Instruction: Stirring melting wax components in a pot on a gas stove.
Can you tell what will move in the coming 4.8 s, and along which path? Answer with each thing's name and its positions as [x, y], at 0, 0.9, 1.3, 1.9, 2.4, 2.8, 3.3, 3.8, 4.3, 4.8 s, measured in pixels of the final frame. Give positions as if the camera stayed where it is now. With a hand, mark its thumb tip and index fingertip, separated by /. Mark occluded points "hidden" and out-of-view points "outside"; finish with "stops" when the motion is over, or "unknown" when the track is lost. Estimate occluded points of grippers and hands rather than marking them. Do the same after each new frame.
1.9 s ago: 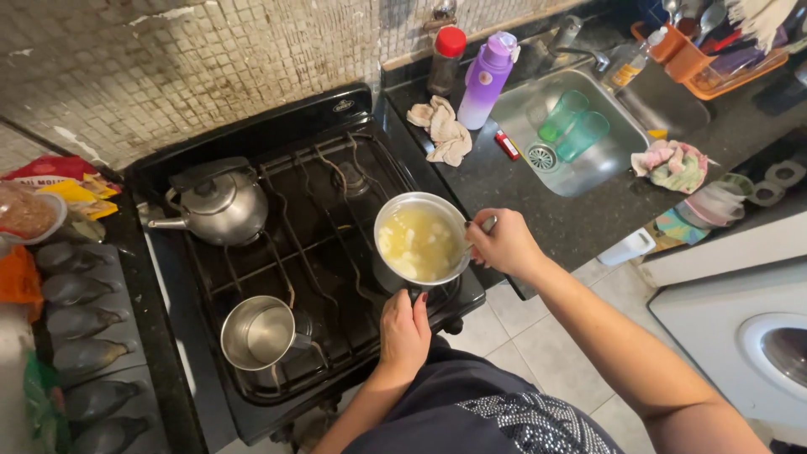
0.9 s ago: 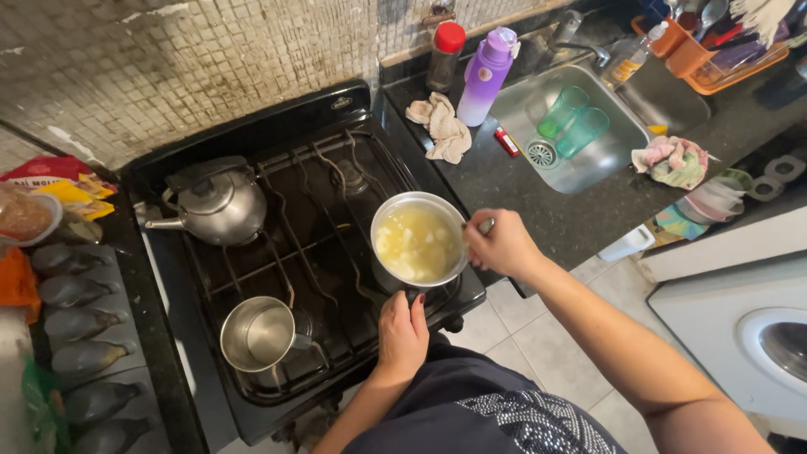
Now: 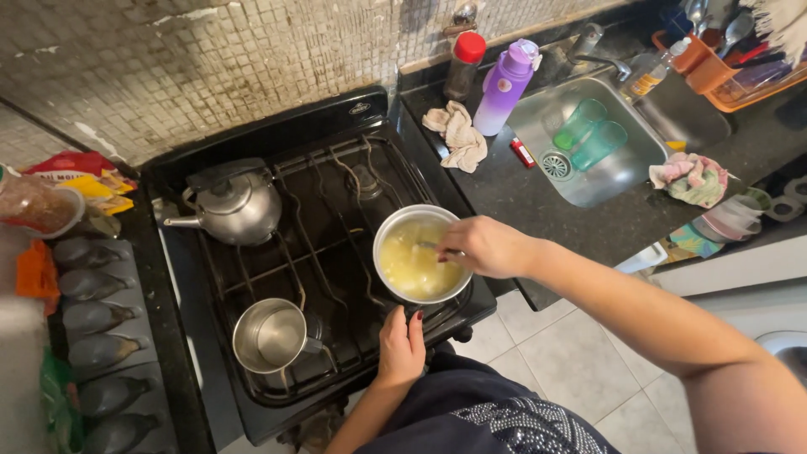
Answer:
metal table knife: [441, 248] [459, 263] [430, 245] [454, 246] [438, 278] [438, 217] [449, 266] [447, 263] [466, 240] [467, 252]
right hand: [449, 264]/[443, 254] [474, 277]/[465, 268] [442, 259]/[433, 249] [465, 258]/[456, 250] [440, 285]/[436, 281] [447, 219]/[442, 213] [457, 279]/[450, 269] [457, 268]/[447, 264] [484, 246]/[474, 241] [487, 265]/[478, 257]

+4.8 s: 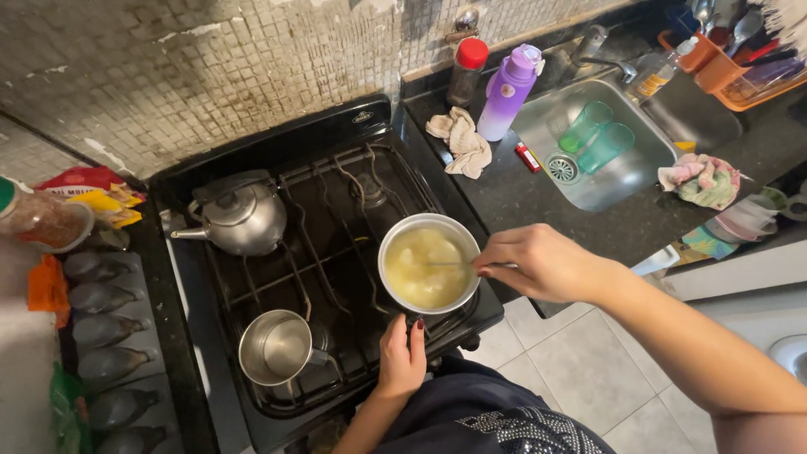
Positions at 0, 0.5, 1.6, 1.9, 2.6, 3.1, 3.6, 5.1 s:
metal table knife: [468, 264] [484, 256] [472, 254] [445, 270] [461, 287] [437, 258] [449, 246] [484, 240]
right hand: [489, 277]/[479, 268] [507, 270]/[497, 261] [492, 267]/[482, 258] [456, 284]/[449, 273] [470, 298]/[462, 291] [452, 269]/[444, 261] [461, 257]/[452, 248] [499, 246]/[496, 238]

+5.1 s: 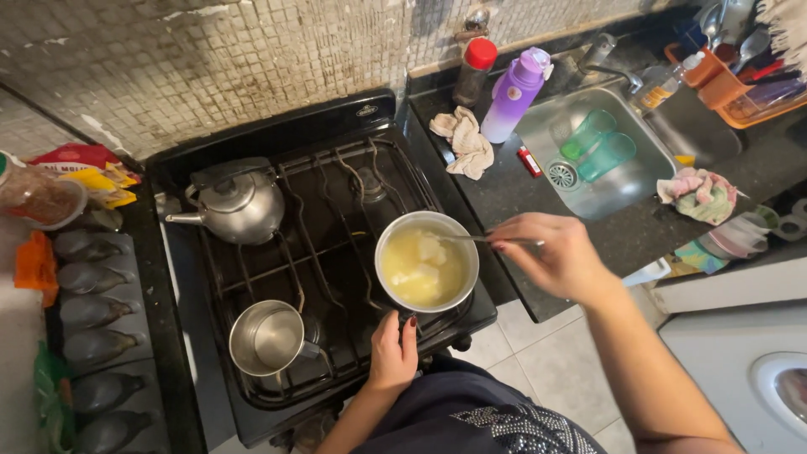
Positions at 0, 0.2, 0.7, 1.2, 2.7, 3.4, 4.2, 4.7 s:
metal table knife: [484, 240] [466, 257] [493, 268] [492, 270] [470, 253] [470, 287] [485, 266] [463, 239]
right hand: [499, 246]/[496, 238] [470, 265]/[466, 259] [510, 282]/[505, 276] [499, 283]/[495, 273] [490, 253]/[482, 248] [482, 290]/[476, 285] [484, 267]/[483, 263] [466, 241]/[460, 236]

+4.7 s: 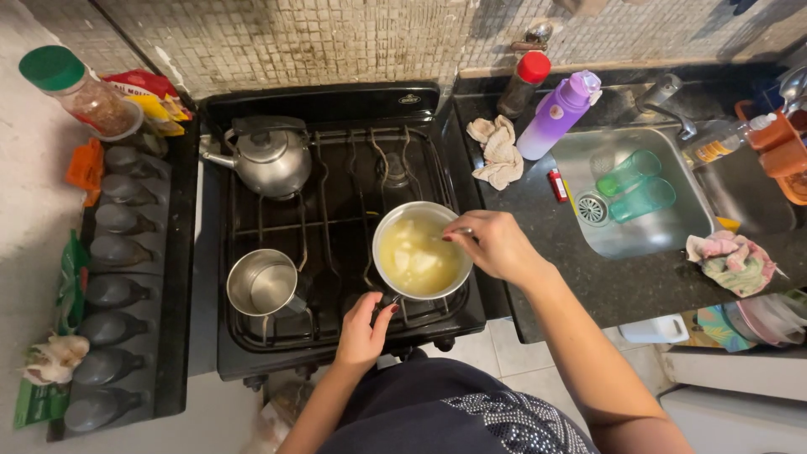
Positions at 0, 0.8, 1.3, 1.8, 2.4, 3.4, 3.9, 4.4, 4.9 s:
aluminum saucepan with black handle: [422, 251] [422, 250] [421, 251] [421, 250] [421, 251] [421, 251] [422, 250] [423, 251] [439, 247]
metal table knife: [450, 235] [453, 273] [451, 240] [439, 280] [452, 235] [462, 249] [464, 250] [471, 251] [497, 249]
left hand: [392, 306]/[384, 297] [393, 306]/[383, 298] [394, 307]/[384, 301] [392, 306]/[384, 300] [395, 308]/[388, 303] [397, 308]/[387, 302] [397, 307]/[387, 301] [401, 309]/[398, 308] [417, 302]/[407, 295]
right hand: [452, 237]/[448, 231] [451, 273]/[454, 269] [449, 243]/[445, 238] [435, 285]/[436, 280] [453, 237]/[452, 233] [462, 252]/[462, 247] [463, 252]/[463, 246] [471, 251]/[471, 245] [503, 240]/[505, 243]

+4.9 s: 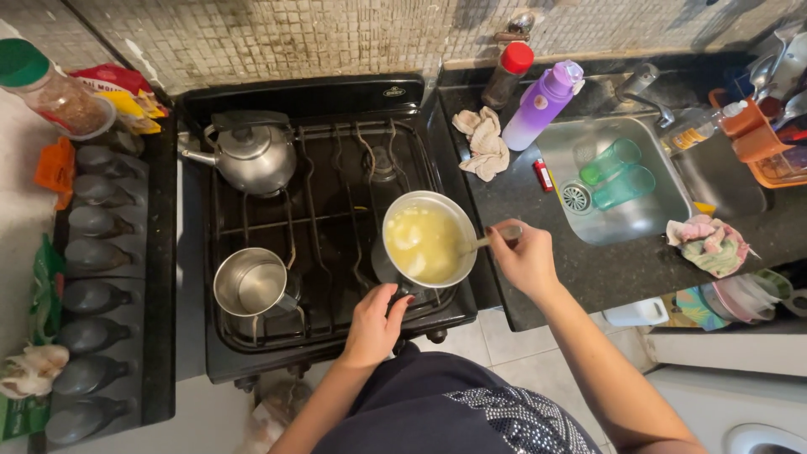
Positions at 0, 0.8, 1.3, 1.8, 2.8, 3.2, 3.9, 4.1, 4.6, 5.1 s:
metal table knife: [485, 241] [489, 248] [501, 240] [475, 235] [464, 233] [468, 254] [446, 225] [454, 244] [444, 260] [416, 222]
left hand: [408, 297]/[398, 290] [414, 298]/[403, 292] [411, 296]/[401, 290] [406, 297]/[396, 289] [396, 301]/[388, 300] [394, 300]/[387, 297] stops
right hand: [491, 231]/[493, 235] [493, 236]/[490, 241] [513, 229]/[512, 234] [483, 233]/[482, 234] [467, 233]/[475, 226] [475, 248]/[479, 242] [449, 228]/[449, 222] [454, 245]/[457, 242] [450, 248]/[450, 243] [413, 219]/[415, 216]

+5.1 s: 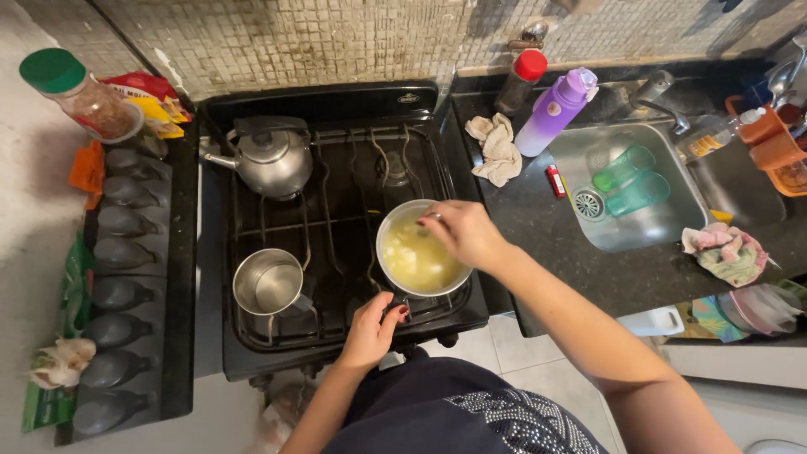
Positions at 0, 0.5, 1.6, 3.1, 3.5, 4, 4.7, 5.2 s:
metal table knife: [427, 226] [441, 249] [468, 233] [434, 213] [441, 236] [430, 269] [441, 247] [435, 258]
left hand: [401, 307]/[398, 303] [402, 308]/[398, 304] [403, 307]/[398, 304] [378, 270]/[371, 268] [385, 303]/[374, 289] [381, 305]/[376, 293] stops
right hand: [424, 222]/[426, 219] [450, 252]/[448, 247] [481, 216]/[481, 218] [434, 213]/[433, 207] [441, 240]/[441, 232] [445, 270]/[444, 266] [449, 252]/[447, 244] [445, 263]/[444, 257]

